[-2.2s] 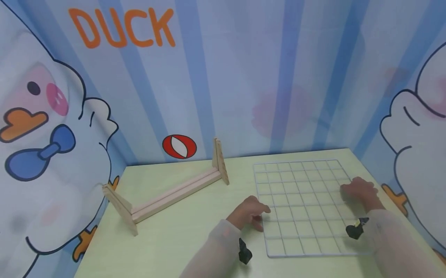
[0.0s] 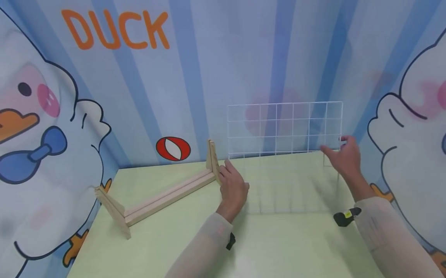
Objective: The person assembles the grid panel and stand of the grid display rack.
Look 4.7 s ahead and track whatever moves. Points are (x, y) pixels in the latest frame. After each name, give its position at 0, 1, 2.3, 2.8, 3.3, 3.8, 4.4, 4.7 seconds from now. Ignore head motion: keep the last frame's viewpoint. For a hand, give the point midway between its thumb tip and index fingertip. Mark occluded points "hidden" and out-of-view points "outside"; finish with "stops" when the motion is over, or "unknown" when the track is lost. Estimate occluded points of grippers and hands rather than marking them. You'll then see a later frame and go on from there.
white wire grid panel: (284, 160) (284, 143) (279, 139) (285, 141) (288, 142) (290, 143) (292, 144) (296, 141)
left hand: (235, 169) (232, 155) (229, 154) (231, 154) (233, 155) (234, 156) (235, 156) (215, 165)
right hand: (323, 141) (328, 128) (308, 137) (288, 143) (288, 143) (286, 145) (289, 145) (292, 144)

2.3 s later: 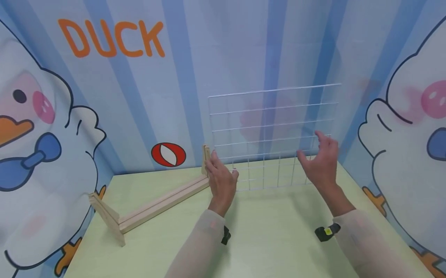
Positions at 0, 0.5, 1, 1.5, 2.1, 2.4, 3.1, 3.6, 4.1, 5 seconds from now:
white wire grid panel: (272, 144) (278, 145) (282, 147) (283, 148) (286, 148) (289, 146) (292, 145) stops
wooden rack stand: (166, 203) (166, 203) (166, 203) (166, 203) (166, 203) (166, 203) (166, 203) (166, 202) (167, 202) (188, 193)
left hand: (224, 159) (226, 159) (228, 160) (229, 160) (230, 160) (210, 169) (103, 190) (105, 199) (106, 197) (133, 180)
right hand: (301, 141) (281, 147) (281, 147) (280, 149) (282, 149) (285, 148) (289, 147) stops

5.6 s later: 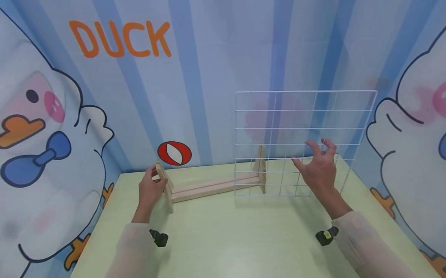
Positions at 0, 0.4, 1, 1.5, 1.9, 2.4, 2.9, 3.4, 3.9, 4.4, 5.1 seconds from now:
white wire grid panel: (298, 148) (297, 148) (294, 147) (294, 146) (298, 144) (296, 129) (283, 100) (267, 95) (263, 100) (263, 98) (262, 102)
wooden rack stand: (216, 188) (232, 187) (245, 187) (252, 188) (255, 188) stops
left hand: (165, 168) (184, 164) (198, 162) (205, 161) stops
right hand: (294, 149) (294, 149) (291, 148) (292, 148) (295, 146) (293, 133) (282, 108) (267, 102) (263, 107) (264, 106) (262, 109)

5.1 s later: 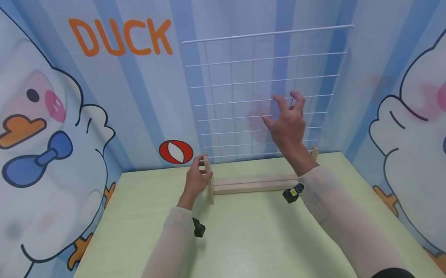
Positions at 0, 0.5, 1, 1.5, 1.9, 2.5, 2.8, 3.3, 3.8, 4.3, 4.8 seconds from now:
white wire grid panel: (265, 100) (262, 100) (263, 103) (265, 111) (265, 112) (264, 113) (264, 113) (266, 111) (266, 112) (263, 119) (266, 124)
right hand: (265, 107) (264, 106) (265, 108) (265, 117) (265, 117) (265, 118) (265, 119) (266, 117) (266, 117) (264, 122) (265, 127)

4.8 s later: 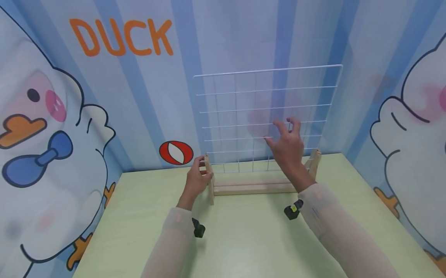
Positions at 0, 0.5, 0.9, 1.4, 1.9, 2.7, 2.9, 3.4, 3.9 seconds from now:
left hand: (210, 162) (210, 162) (207, 153) (212, 116) (210, 114) (210, 113) (210, 113) (210, 113) (211, 122)
right hand: (265, 128) (267, 125) (267, 123) (267, 123) (267, 124) (314, 101) (313, 99) (315, 101) (311, 111)

